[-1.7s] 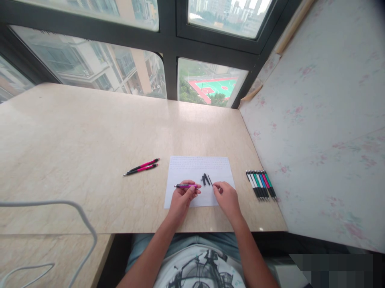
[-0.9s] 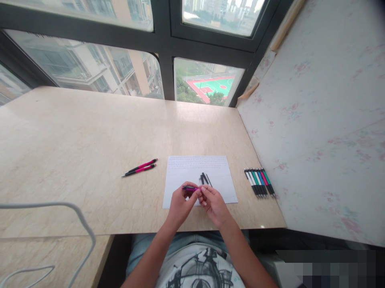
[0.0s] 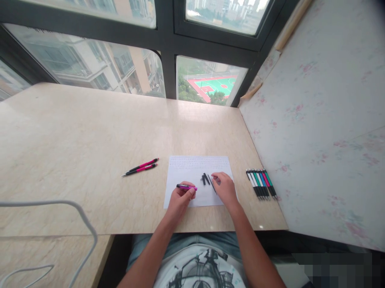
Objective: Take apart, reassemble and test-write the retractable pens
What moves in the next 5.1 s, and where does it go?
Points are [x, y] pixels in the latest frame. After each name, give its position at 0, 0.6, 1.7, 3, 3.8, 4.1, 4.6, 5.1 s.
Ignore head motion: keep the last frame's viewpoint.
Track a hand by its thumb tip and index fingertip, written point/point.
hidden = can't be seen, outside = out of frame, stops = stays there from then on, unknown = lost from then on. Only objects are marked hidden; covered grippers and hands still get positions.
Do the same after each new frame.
purple pen barrel: [186, 187] [188, 188] [206, 189] [218, 179] stops
left hand: [195, 189]/[194, 188] [198, 190]/[196, 188] [207, 198]/[208, 199] [198, 193]/[199, 195] [198, 194]/[199, 196] [194, 191]/[195, 192] [144, 178]/[148, 171] unknown
right hand: [215, 180]/[210, 177] [209, 186]/[205, 187] [209, 191]/[208, 181] [220, 177]/[216, 171] [224, 178]/[221, 173] [233, 185]/[230, 182] [235, 185]/[232, 182] [237, 183]/[232, 181]

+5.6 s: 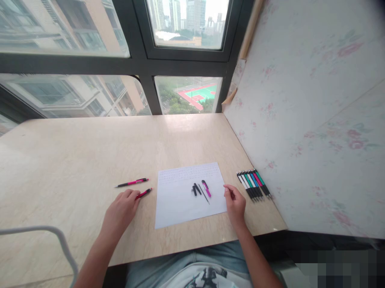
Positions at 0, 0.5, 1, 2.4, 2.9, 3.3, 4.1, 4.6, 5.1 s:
purple pen barrel: [206, 189] [207, 189] [188, 202] [178, 202] [180, 203] [177, 202] [181, 202] [177, 200] [178, 201]
thin ink refill: [203, 194] [203, 194] [203, 194] [203, 194] [203, 194] [203, 194] [202, 192] [203, 201] [195, 205]
left hand: [138, 199]/[140, 197] [195, 209]/[196, 206] [193, 205]/[195, 206] [181, 203]/[185, 203] [182, 204]/[187, 204] [179, 202]/[183, 201] [184, 203]/[187, 202] [179, 201]/[182, 199] [183, 203]/[185, 201]
right hand: [227, 190]/[224, 188] [211, 195]/[211, 194] [201, 210]/[198, 208] [193, 209]/[190, 211] [190, 209]/[189, 212] [192, 211]/[190, 213] [210, 199]/[209, 201] [213, 207]/[211, 208] [206, 208]/[201, 209]

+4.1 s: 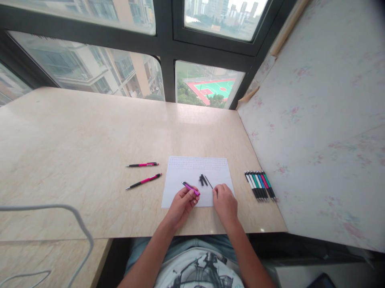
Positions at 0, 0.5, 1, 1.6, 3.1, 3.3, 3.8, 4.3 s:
purple pen barrel: [191, 189] [187, 186] [188, 188] [189, 188] [183, 185] [182, 185] [183, 186] [185, 187]
thin ink refill: [209, 183] [213, 192] [206, 194] [203, 195] [198, 188] [197, 186] [200, 187] [201, 191]
left hand: [194, 191]/[197, 190] [189, 188]/[191, 187] [193, 191]/[195, 188] [194, 191]/[195, 189] [187, 187]/[187, 185] [186, 187]/[186, 184] [188, 187]/[189, 184] [190, 188]/[191, 185]
right hand: [216, 191]/[215, 193] [222, 199]/[219, 199] [216, 199]/[211, 198] [207, 196]/[206, 201] [213, 185]/[212, 186] [215, 190]/[215, 191] [212, 191]/[212, 191] [207, 194]/[206, 188]

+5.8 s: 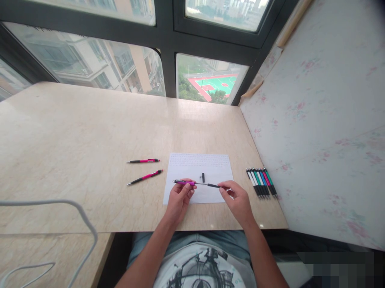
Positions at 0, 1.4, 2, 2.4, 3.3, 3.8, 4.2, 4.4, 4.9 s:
purple pen barrel: [185, 182] [187, 185] [188, 185] [189, 186] [191, 188] [191, 187] [191, 186] [190, 186] [187, 185]
black pen barrel tube: [213, 186] [204, 185] [206, 187] [205, 187] [206, 191] [206, 190] [205, 190] [206, 191] [204, 187]
left hand: [190, 184]/[191, 181] [194, 186]/[194, 183] [195, 188]/[196, 185] [195, 188]/[196, 185] [197, 190]/[199, 188] [198, 191]/[198, 188] [197, 189]/[198, 187] [197, 189]/[198, 187] [192, 186]/[193, 184]
right hand: [221, 189]/[218, 187] [210, 188]/[206, 186] [211, 188]/[209, 187] [211, 186]/[210, 193] [211, 188]/[213, 201] [210, 188]/[212, 202] [209, 188]/[210, 200] [212, 185]/[211, 203] [205, 182]/[205, 173]

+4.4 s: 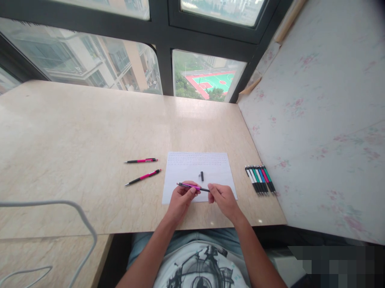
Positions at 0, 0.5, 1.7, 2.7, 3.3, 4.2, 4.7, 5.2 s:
black pen barrel tube: [205, 190] [203, 186] [200, 183] hidden hidden hidden hidden hidden
black rubber grip sleeve: [202, 176] [202, 176] [218, 186] [203, 187] [200, 183] [207, 188] stops
small metal pen tip cone: [199, 175] [199, 175] [199, 175] [199, 175] [211, 184] [212, 189] stops
left hand: [196, 188]/[197, 186] [191, 185]/[192, 183] [190, 183]/[190, 181] [191, 185]/[191, 183] [189, 184]/[189, 181] [196, 188]/[196, 185] stops
right hand: [211, 184]/[211, 201] [204, 181]/[204, 171] [221, 188]/[218, 186] [212, 182]/[204, 184] [214, 183]/[212, 182] [213, 186]/[210, 194] [209, 189]/[209, 188] [211, 188]/[210, 193]

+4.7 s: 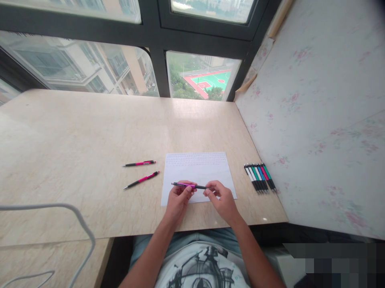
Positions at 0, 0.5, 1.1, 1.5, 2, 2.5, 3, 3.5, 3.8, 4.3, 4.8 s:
purple pen barrel: [185, 185] [186, 186] [193, 185] [222, 178] [227, 177] [228, 177] [226, 175] [227, 171] [229, 171] [240, 172] [237, 165]
black rubber grip sleeve: [202, 187] [202, 188] [202, 195] [213, 190] [218, 189] [219, 188] [217, 184] [218, 180] [220, 180] [227, 176] hidden
small metal pen tip cone: [208, 188] [208, 189] [209, 193] [209, 196] [213, 193] [215, 193] [213, 189] [214, 184] [215, 184] [224, 177] hidden
left hand: [191, 187]/[191, 184] [192, 188]/[192, 185] [199, 193]/[197, 192] [198, 191]/[199, 190] [197, 190]/[198, 189] [197, 190]/[198, 188] stops
right hand: [207, 190]/[207, 189] [209, 188]/[208, 194] [200, 199]/[196, 191] [213, 190]/[214, 181] [222, 184]/[235, 167] [224, 184]/[236, 168] [223, 179]/[235, 165] [223, 176]/[238, 163] [225, 175]/[240, 163] [229, 169]/[233, 175] [224, 157]/[221, 161]

